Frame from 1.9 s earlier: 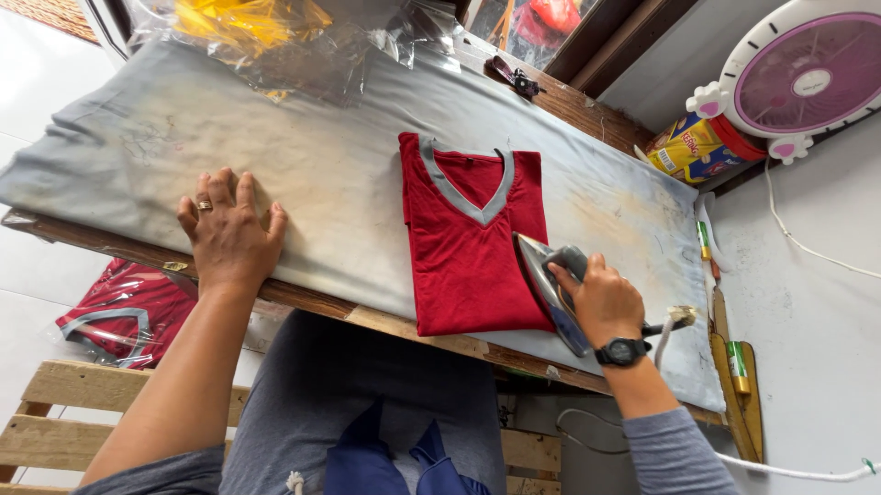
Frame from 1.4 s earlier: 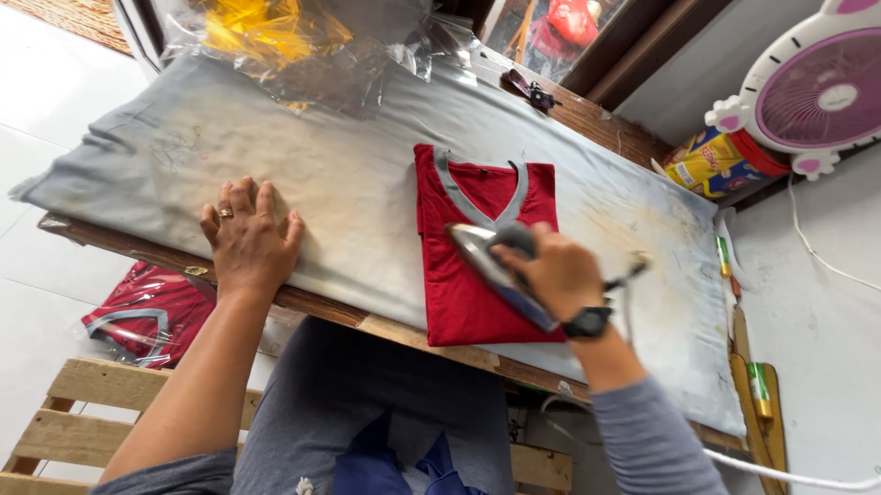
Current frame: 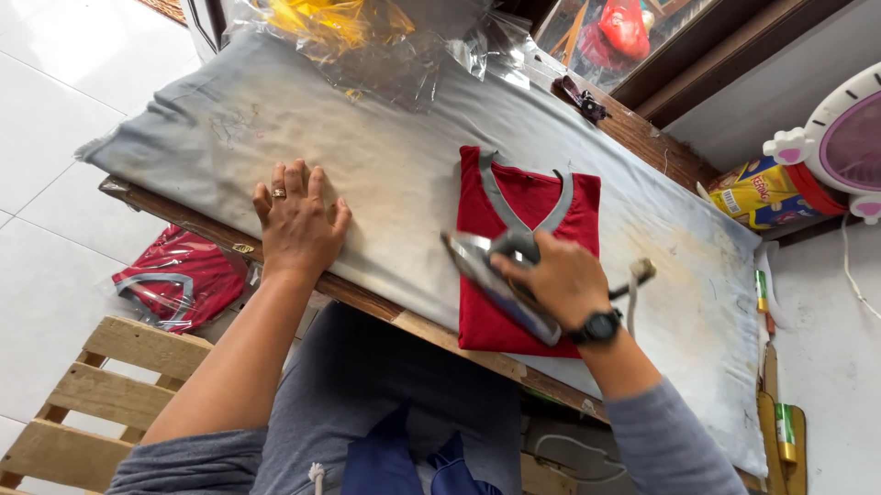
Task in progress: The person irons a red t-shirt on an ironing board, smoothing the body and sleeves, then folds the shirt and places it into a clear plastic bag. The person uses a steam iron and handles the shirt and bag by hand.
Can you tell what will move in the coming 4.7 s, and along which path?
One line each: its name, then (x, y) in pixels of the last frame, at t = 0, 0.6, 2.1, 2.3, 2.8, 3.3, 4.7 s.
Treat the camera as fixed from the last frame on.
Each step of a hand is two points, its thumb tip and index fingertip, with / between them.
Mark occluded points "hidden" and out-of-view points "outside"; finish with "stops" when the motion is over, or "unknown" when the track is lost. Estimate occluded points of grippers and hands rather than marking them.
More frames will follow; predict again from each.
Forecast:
grey steam iron: (501, 282) (500, 333) (600, 239) (600, 228) (661, 313) (728, 330) (717, 335)
left hand: (340, 205)/(319, 174) (339, 205)/(317, 175) (341, 207)/(318, 175) (340, 206)/(318, 175) (341, 208)/(318, 175) (338, 209)/(316, 176) outside
right hand: (488, 269)/(530, 261) (493, 329)/(531, 304) (599, 206)/(641, 229) (600, 191)/(640, 213) (666, 272)/(707, 298) (660, 317)/(686, 300) (521, 301)/(541, 265)

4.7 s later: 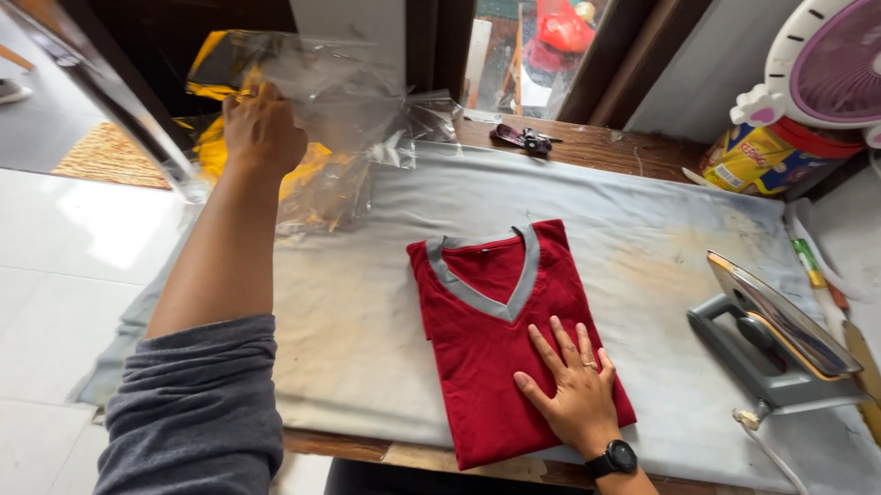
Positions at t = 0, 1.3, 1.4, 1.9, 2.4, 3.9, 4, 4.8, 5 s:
clear plastic bag: (330, 94) (344, 98) (358, 102) (297, 353) (346, 346) (349, 364) (350, 364) (354, 375) (353, 373)
left hand: (286, 129)/(284, 121) (253, 57)/(294, 28) (263, 54)/(294, 12) (151, 351)/(101, 309) (316, 473)/(259, 457) (350, 493)/(303, 467) (346, 492)/(304, 468) (334, 492)/(317, 472) (333, 493)/(322, 478)
right hand: (519, 376)/(530, 327) (523, 372)/(531, 327) (522, 373)/(531, 327) (521, 367)/(528, 327) (536, 365)/(546, 334) (491, 397)/(490, 389) (493, 397)/(492, 389) (506, 399)/(509, 379) (507, 399)/(511, 376)

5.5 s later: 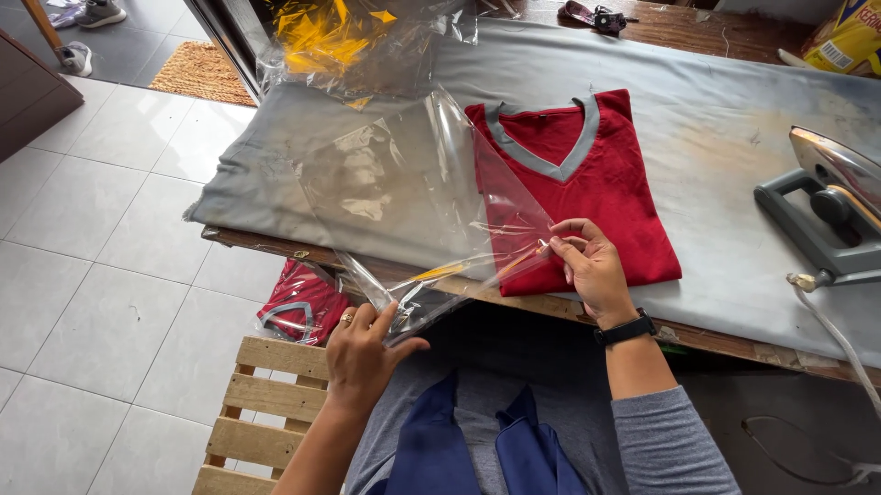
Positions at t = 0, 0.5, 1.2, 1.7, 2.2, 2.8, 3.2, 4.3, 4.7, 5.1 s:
red t-shirt with grey V-neck: (571, 197) (571, 197) (572, 197) (534, 274) (529, 266) (512, 232) (523, 245) (656, 468) (668, 414) (644, 356)
clear plastic bag: (416, 209) (419, 207) (406, 209) (345, 184) (353, 192) (357, 184) (363, 194) (511, 231) (574, 237) (647, 251)
left hand: (423, 340)/(395, 308) (399, 319)/(404, 304) (374, 306)/(387, 277) (275, 275)/(277, 246) (295, 280)/(295, 252) (300, 276)/(298, 251) (301, 279)/(304, 252) (481, 296)/(518, 256) (482, 334)/(557, 295) (609, 366)/(683, 365)
right hand: (552, 241)/(553, 231) (555, 241)/(552, 236) (638, 229)/(646, 199) (510, 415)/(537, 333) (597, 305)/(549, 295) (511, 225)/(501, 242) (510, 238)/(518, 245) (690, 452)/(630, 460) (670, 393)/(657, 373) (677, 329)/(661, 325)

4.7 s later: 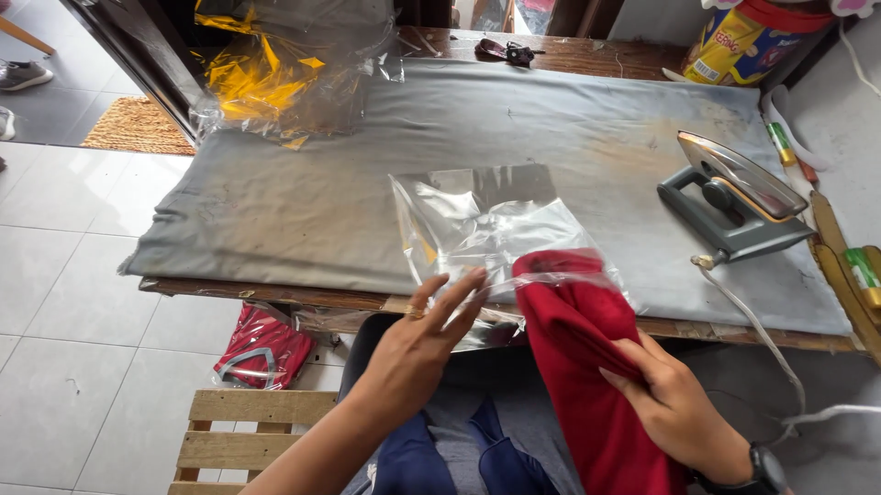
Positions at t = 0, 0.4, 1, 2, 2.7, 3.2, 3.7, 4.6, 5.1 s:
red t-shirt with grey V-neck: (603, 392) (580, 343) (507, 270) (517, 279) (510, 283) (523, 287) (526, 296) (498, 237) (494, 243)
clear plastic bag: (496, 241) (558, 245) (492, 213) (500, 238) (498, 236) (510, 247) (508, 252) (495, 231) (494, 239)
left hand: (425, 341)/(487, 295) (541, 354)/(601, 341) (469, 303)/(495, 271) (459, 334)/(478, 316) (461, 340)/(481, 333) (467, 354)/(482, 345) (467, 347)/(489, 337) (468, 348)/(518, 334) (458, 356)/(507, 342)
right hand: (603, 373)/(591, 356) (603, 314)/(590, 313) (507, 243)/(517, 214) (511, 327)/(546, 268) (623, 283)/(617, 278) (617, 363)/(623, 352) (555, 353)/(554, 330) (531, 291)/(529, 294) (541, 317)/(541, 289)

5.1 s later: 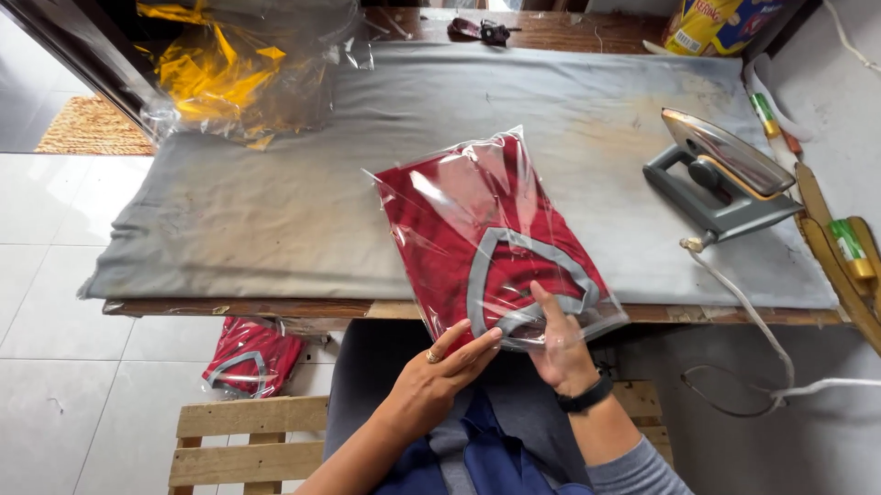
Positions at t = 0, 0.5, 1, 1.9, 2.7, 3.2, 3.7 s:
clear plastic bag: (482, 237) (485, 250) (485, 253) stops
left hand: (451, 364)/(501, 347) (456, 371)/(493, 367) (454, 382)/(484, 377) (453, 385)/(458, 374) (453, 208)/(421, 174) (453, 210)/(418, 175) (488, 299)/(466, 239)
right hand: (534, 315)/(533, 286) (550, 305)/(572, 290) (612, 329)/(587, 324) (501, 261)/(522, 210) (469, 210)/(491, 167) (476, 208)/(494, 168) (493, 274)/(508, 222)

